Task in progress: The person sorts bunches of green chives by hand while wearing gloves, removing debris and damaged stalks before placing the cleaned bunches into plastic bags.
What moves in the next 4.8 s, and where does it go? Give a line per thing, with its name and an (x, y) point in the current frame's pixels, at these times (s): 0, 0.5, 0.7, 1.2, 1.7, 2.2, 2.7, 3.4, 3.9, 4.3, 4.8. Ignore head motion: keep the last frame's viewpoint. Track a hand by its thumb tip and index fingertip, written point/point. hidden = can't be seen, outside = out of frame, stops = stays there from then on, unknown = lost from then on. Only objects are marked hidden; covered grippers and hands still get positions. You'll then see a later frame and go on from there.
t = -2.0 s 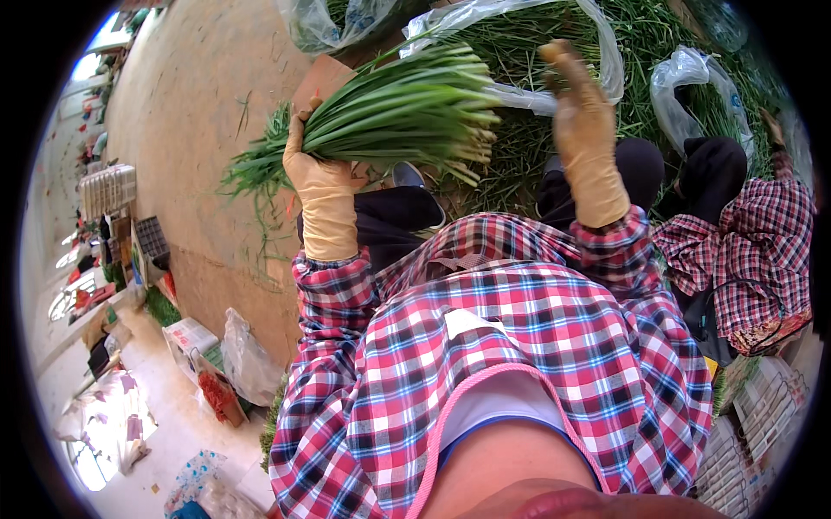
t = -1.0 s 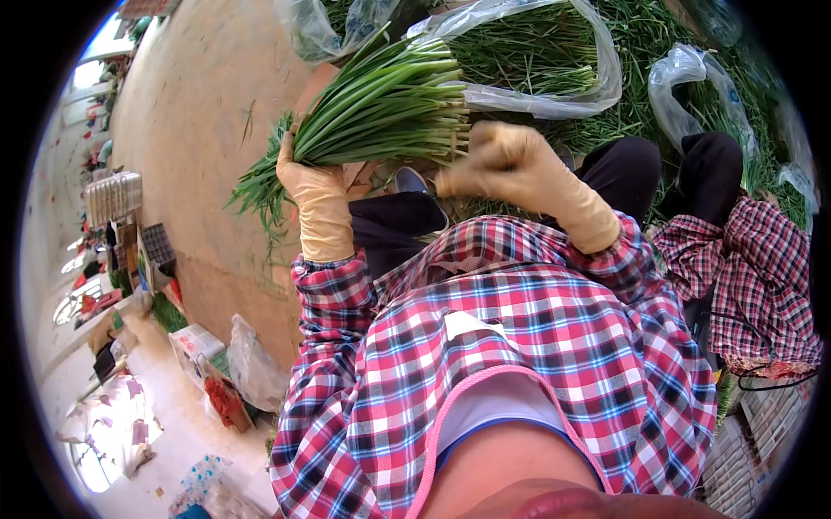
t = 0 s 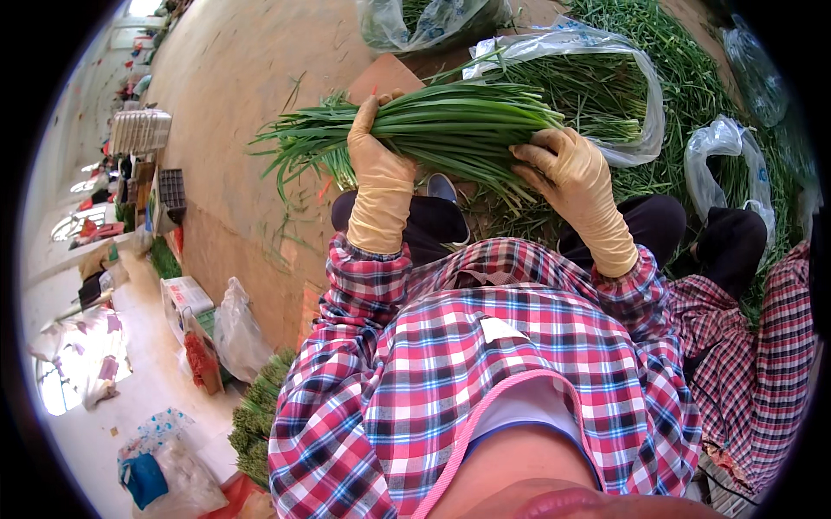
large bunch of green chives: (415, 127) (422, 130) (416, 132) (409, 139) (396, 137) (406, 131) (422, 135) (433, 141) (422, 130) (422, 128) (434, 143)
left hand: (369, 97)/(381, 98) (386, 97)/(401, 103) (409, 103)/(414, 103) (356, 109)/(371, 111) (328, 124)/(335, 117) (349, 106)/(365, 94) (356, 109)/(369, 104) (374, 105)/(388, 105) (336, 106)/(351, 102) (321, 117)/(338, 111) (349, 114)/(368, 109)
right hand: (526, 162)/(529, 151) (495, 166)/(498, 146) (476, 171)/(483, 153) (576, 152)/(572, 147) (562, 170)/(563, 147) (525, 209)/(518, 197) (535, 161)/(536, 137) (579, 135)/(567, 127) (553, 164)/(552, 149) (533, 189)/(535, 167) (533, 180)/(520, 159)

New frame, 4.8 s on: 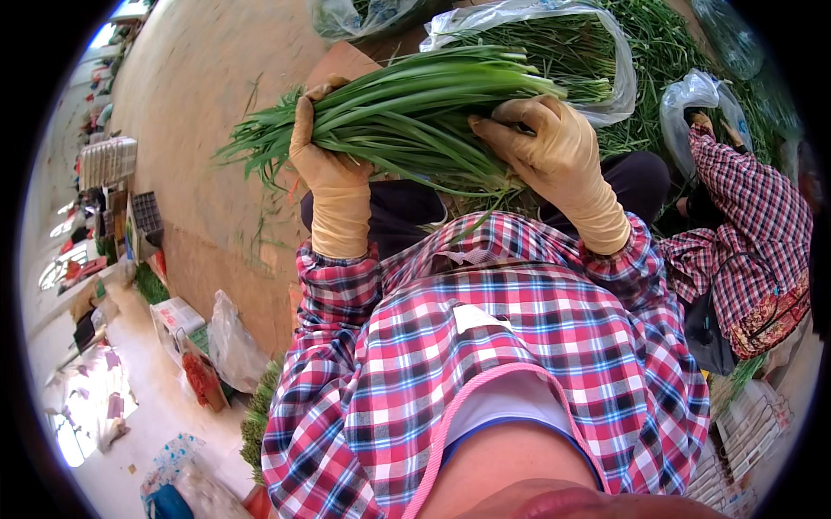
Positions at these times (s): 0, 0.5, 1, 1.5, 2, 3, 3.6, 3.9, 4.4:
large bunch of green chives: (390, 117) (381, 116) (377, 111) (393, 126) (388, 117) (390, 127) (371, 129) (346, 124) (328, 120)
left hand: (301, 102)/(319, 94) (296, 101)/(313, 95) (291, 100)/(304, 95) (314, 102)/(330, 103) (310, 114)/(328, 109) (323, 101)/(342, 101) (319, 102)/(344, 101) (350, 92)/(367, 93) (241, 126)/(256, 123)
right hand: (499, 141)/(482, 119) (562, 120)/(565, 107) (497, 131)/(486, 103) (514, 93)/(512, 94) (511, 121)/(512, 94) (506, 127)/(500, 109) (498, 125)/(491, 108) (418, 146)/(412, 132) (657, 159)/(652, 158)

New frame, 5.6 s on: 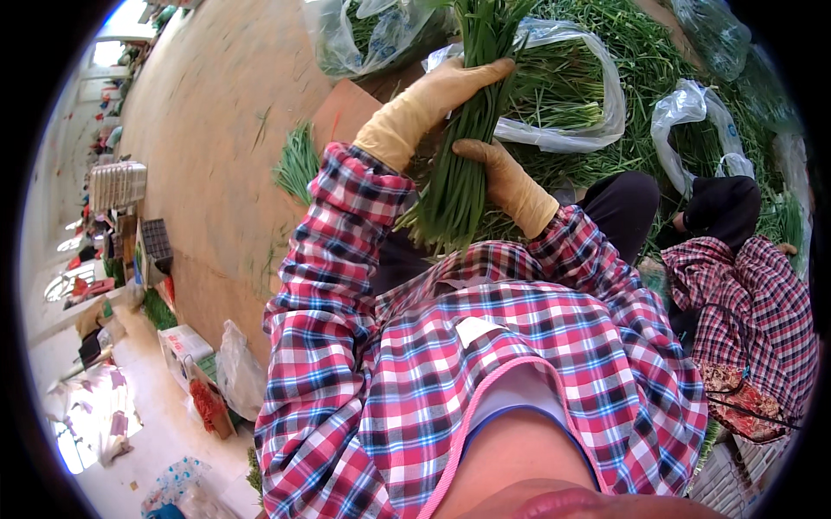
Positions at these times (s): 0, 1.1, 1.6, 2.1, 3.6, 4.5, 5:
large bunch of green chives: (473, 119) (453, 138) (458, 176) (503, 106) (419, 135) (403, 137) (394, 140)
left hand: (501, 68)/(493, 79) (463, 234)/(469, 213) (393, 233)/(388, 216) (429, 160)/(421, 147) (466, 218)/(470, 199) (454, 197)/(462, 183) (448, 186)/(454, 177)
right hand: (459, 147)/(437, 131) (437, 213)/(428, 184) (626, 81)/(610, 70) (455, 138)/(437, 137) (474, 176)/(474, 174) (477, 207)/(476, 199) (510, 191)/(516, 172)

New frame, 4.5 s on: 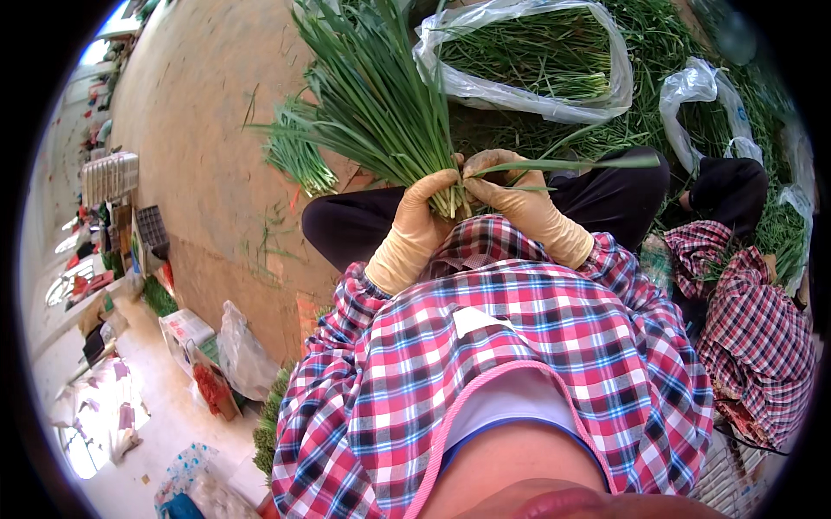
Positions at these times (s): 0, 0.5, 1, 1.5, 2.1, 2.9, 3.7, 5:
large bunch of green chives: (390, 110) (380, 114) (380, 112) (380, 107) (390, 110) (404, 121) (402, 148) (422, 155)
left hand: (446, 172)/(455, 156) (440, 160)/(446, 150) (443, 160)/(449, 148) (446, 170)/(452, 152) (447, 169)/(453, 156) (456, 196)/(466, 188) (422, 261)/(428, 244) (424, 275)/(439, 242)
right hand: (470, 182)/(470, 174) (507, 165)/(513, 145) (465, 180)/(468, 178) (477, 179)/(474, 189) (461, 207)/(464, 195) (473, 132)/(465, 127) (486, 104)/(491, 101) (453, 217)/(445, 210)

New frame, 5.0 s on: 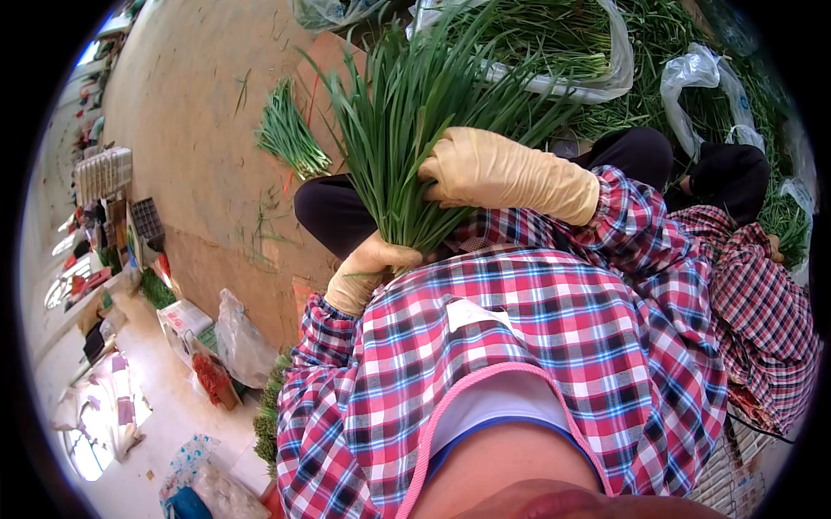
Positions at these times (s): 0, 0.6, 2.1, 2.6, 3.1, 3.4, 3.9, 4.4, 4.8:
large bunch of green chives: (413, 136) (410, 138) (417, 149) (413, 158) (396, 120) (385, 118) (391, 123) (357, 135) (354, 136)
left hand: (417, 260)/(433, 226) (419, 248)/(436, 225) (432, 245)/(455, 223) (429, 230)/(451, 225) (432, 243)/(436, 211) (423, 229)/(421, 203) (395, 224)/(392, 202) (268, 182)/(259, 148) (259, 179)/(244, 145)
right hand: (447, 200)/(437, 192) (447, 208)/(452, 202) (445, 214)/(442, 202) (462, 183)/(464, 175) (434, 219)/(436, 205) (440, 234)/(445, 230) (472, 130)/(452, 109) (585, 91)/(577, 73) (497, 152)/(489, 124)

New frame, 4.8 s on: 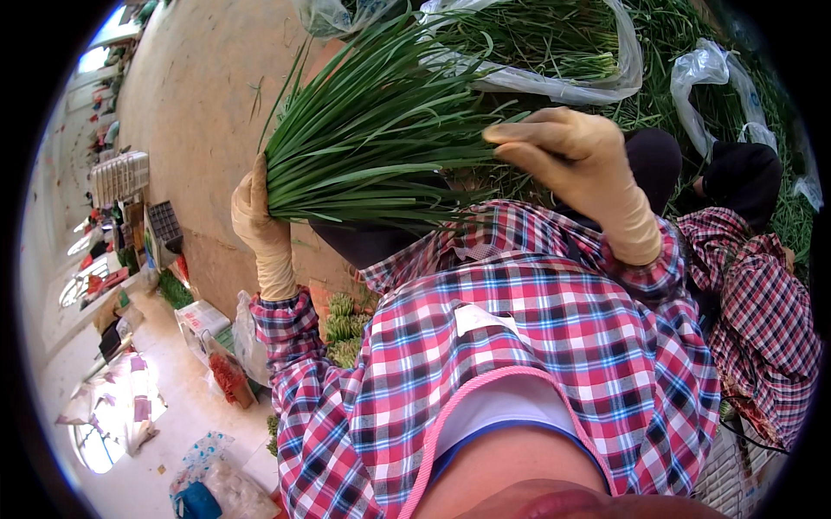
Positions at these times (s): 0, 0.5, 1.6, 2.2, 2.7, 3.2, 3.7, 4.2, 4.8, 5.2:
large bunch of green chives: (366, 143) (380, 149) (364, 152) (364, 158) (366, 134) (504, 35) (438, 94) (439, 173) (454, 184) (461, 188)
left hand: (274, 185)/(258, 153) (289, 183)/(278, 154) (265, 199)/(249, 177) (268, 196)/(251, 177) (277, 177)/(263, 141) (437, 106)/(414, 58) (440, 213)/(450, 184) (409, 296)/(421, 255) (406, 305)/(423, 261) (409, 307)/(423, 266)
right hand: (504, 159)/(496, 131) (513, 118)/(504, 89) (556, 90)/(547, 70) (554, 98)/(543, 79) (559, 80)/(556, 69) (458, 63)/(432, 60) (425, 175)/(416, 140) (621, 62)/(594, 37) (551, 133)/(541, 119) (579, 90)/(539, 68)

